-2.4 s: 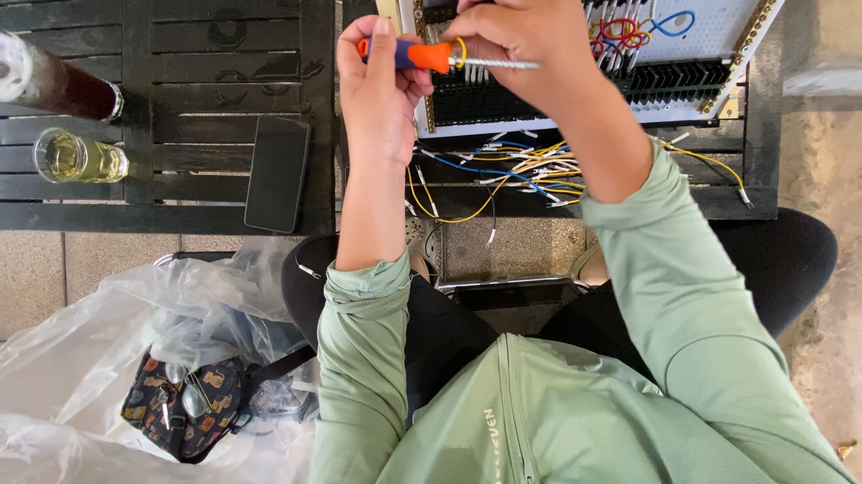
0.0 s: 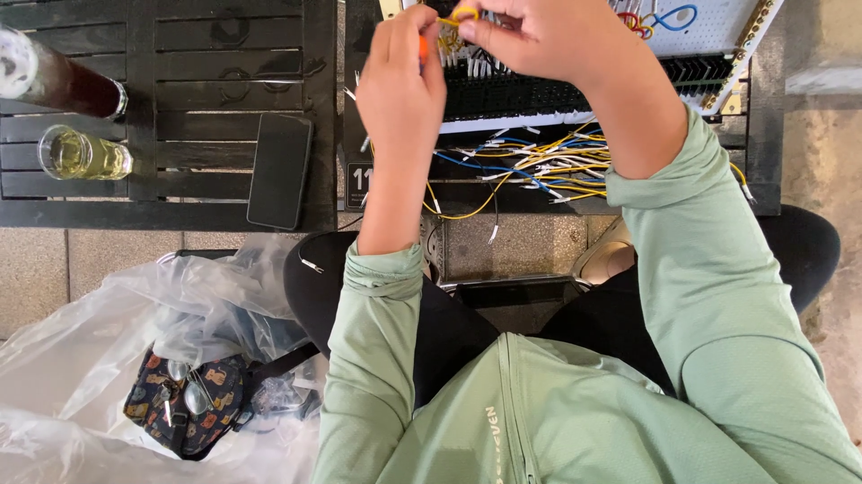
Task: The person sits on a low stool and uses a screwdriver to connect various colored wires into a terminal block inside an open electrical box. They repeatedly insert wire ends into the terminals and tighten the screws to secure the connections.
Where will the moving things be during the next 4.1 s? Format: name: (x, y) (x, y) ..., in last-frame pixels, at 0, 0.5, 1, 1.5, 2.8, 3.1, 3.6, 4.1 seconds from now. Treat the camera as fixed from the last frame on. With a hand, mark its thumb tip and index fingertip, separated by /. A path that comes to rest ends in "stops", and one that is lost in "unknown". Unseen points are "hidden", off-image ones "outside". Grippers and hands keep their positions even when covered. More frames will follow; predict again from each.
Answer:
orange and blue screwdriver: (423, 47) (419, 56) (414, 61) (419, 86) (439, 94) (439, 94) (435, 78) (433, 82)
short yellow wire: (458, 16) (450, 36) (457, 52) (460, 49) (465, 61) (467, 64) (466, 53) (467, 60)
left hand: (426, 34)/(428, 18) (458, 45)/outside (455, 45)/(448, 26) (458, 74)/(464, 62) (458, 75)/(462, 80) (452, 79)/(463, 78) (455, 69)/(466, 66) (453, 75)/(465, 70)
right hand: (468, 30)/(469, 21) (459, 56)/(476, 50) (450, 78)/(459, 42) (457, 51)/(459, 31) (471, 50)/(467, 39) (472, 54)/(470, 41) (475, 45)/(468, 29) (465, 47)/(477, 55)

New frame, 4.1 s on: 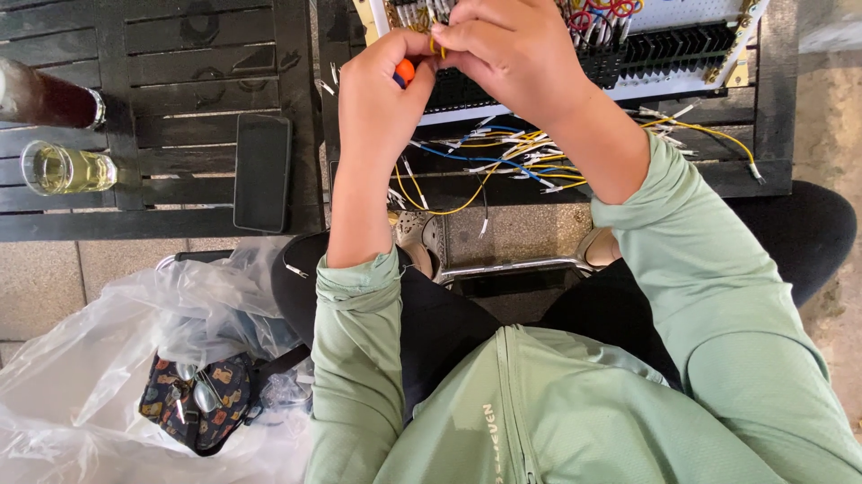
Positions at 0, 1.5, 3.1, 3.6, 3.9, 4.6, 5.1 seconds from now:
orange and blue screwdriver: (404, 73) (401, 61) (411, 76) (398, 76) (363, 98) (403, 118) (435, 117)
short yellow wire: (438, 47) (435, 36) (441, 40) (441, 35) (445, 31) (445, 38) (445, 38)
left hand: (426, 64)/(437, 57) (420, 55)/(427, 51) (433, 62)/(432, 66) (411, 84)/(407, 17) (376, 87)/(362, 51) (406, 137)/(396, 125) (439, 149)/(434, 126)
right hand: (434, 33)/(447, 41) (437, 49)/(434, 30) (441, 50)/(446, 42) (424, 50)/(455, 53) (449, 40)/(464, 56) (461, 63)/(466, 44) (525, 203)/(518, 202)

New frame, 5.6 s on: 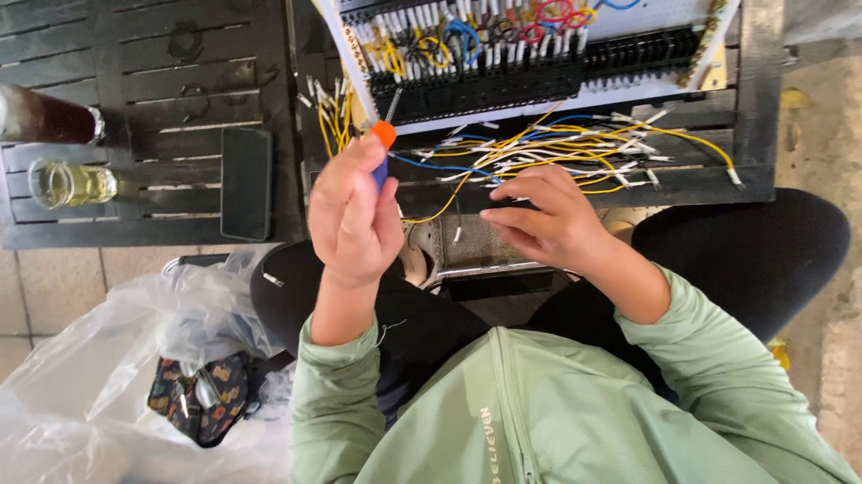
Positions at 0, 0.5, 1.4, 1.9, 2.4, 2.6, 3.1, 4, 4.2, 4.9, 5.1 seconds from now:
orange and blue screwdriver: (382, 136) (388, 139) (398, 143) (418, 229) (435, 227) (437, 228) (434, 219) (450, 245) (449, 247) (483, 221) (483, 222)
short blue wire: (568, 118) (568, 118) (568, 118) (568, 118) (556, 126) (556, 127) (561, 127) (472, 223) (474, 222) (527, 233) (520, 236)
left hand: (393, 187)/(376, 173) (398, 181)/(362, 184) (408, 189)/(399, 191) (386, 191)/(370, 160) (420, 189)/(408, 159) (423, 187)/(411, 160) (414, 173)/(415, 147) (464, 186)/(466, 191) (467, 185)/(470, 194) (512, 217)/(505, 225) (512, 222)/(504, 226)
right hand: (494, 221)/(487, 218) (490, 229)/(482, 229) (630, 115)/(628, 109) (556, 137)/(562, 134) (572, 122)/(569, 115) (580, 121)/(583, 126) (596, 123)/(596, 130) (475, 240)/(474, 232) (485, 235)/(480, 229) (523, 200)/(514, 166) (518, 215)/(512, 179)

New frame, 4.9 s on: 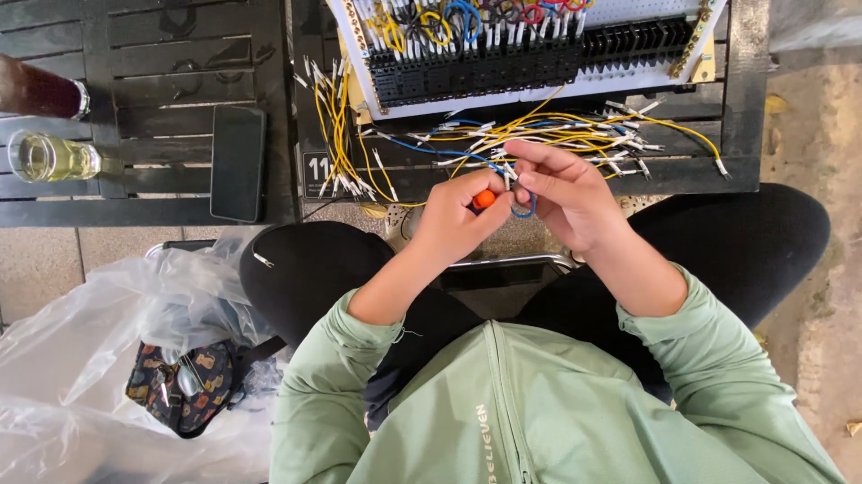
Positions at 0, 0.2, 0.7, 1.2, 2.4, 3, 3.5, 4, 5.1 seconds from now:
orange and blue screwdriver: (483, 199) (483, 199) (487, 201) (456, 188) (391, 147) (345, 155) (354, 166) (387, 155) (390, 149)
short blue wire: (527, 212) (518, 216) (514, 193) (539, 168) (442, 156) (386, 139) (397, 136) (411, 146) (423, 154)
left hand: (512, 196)/(505, 203) (513, 199)/(504, 204) (516, 200)/(503, 206) (479, 170)/(480, 181) (410, 154)/(411, 128) (337, 179)/(326, 187) (357, 175)/(360, 184) (413, 169)/(387, 162) (409, 164)/(378, 128)
right hand: (523, 179)/(515, 146) (517, 195)/(513, 159) (514, 179)/(502, 167) (577, 148)/(580, 135) (458, 161)/(458, 159) (405, 131)/(414, 151) (407, 130)/(419, 150) (413, 132)/(424, 152) (418, 135)/(426, 148)

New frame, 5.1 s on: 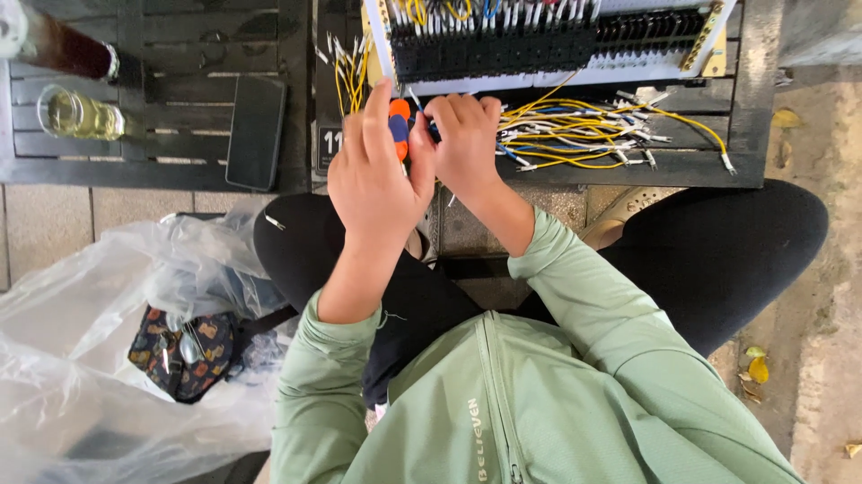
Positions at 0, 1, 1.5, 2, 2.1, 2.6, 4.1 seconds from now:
orange and blue screwdriver: (399, 112) (386, 135) (470, 310) (444, 165) (438, 132) outside outside
short blue wire: (430, 124) (453, 137) (552, 235) (542, 28) (549, 19) outside outside
left hand: (415, 128)/(388, 89) (394, 138)/(366, 98) (504, 235)/(524, 213) (495, 129)/(506, 123) (490, 88)/(497, 92) outside outside
right hand: (427, 112)/(433, 125) (449, 130)/(450, 131) (557, 244)/(547, 255) (533, 105)/(541, 69) (490, 82)/(492, 67) outside outside

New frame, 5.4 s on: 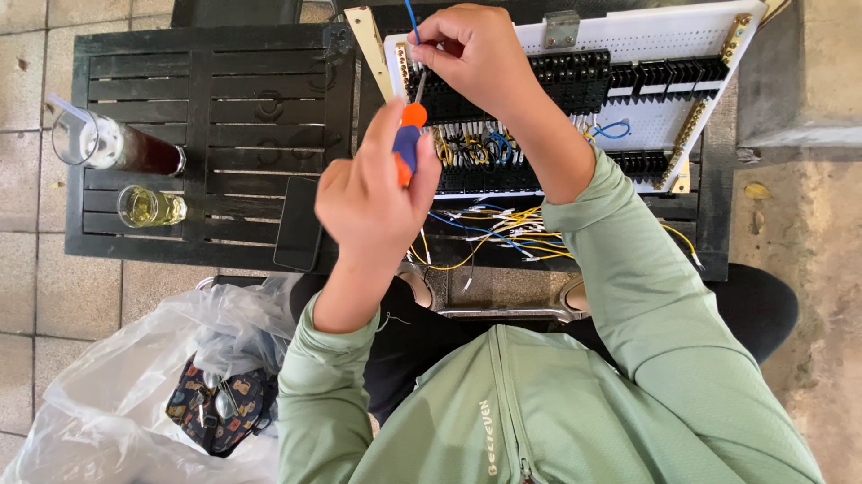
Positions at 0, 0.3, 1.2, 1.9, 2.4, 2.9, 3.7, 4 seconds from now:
orange and blue screwdriver: (414, 117) (497, 334) hidden (405, 136) (415, 113) (420, 91) (406, 122) (408, 122)
short blue wire: (411, 16) (417, 28) (403, 17) (404, 3) (406, 8) (406, 10) (463, 39) (467, 50)
left hand: (427, 135)/(393, 106) (520, 429)/(445, 375) unknown
right hand: (411, 48)/(421, 53) (414, 49)/(419, 52) (409, 48)/(414, 55) (416, 58)/(422, 55) (415, 56)/(421, 57) (413, 55)/(421, 56) (495, 33)/(498, 33) (514, 45)/(511, 49)

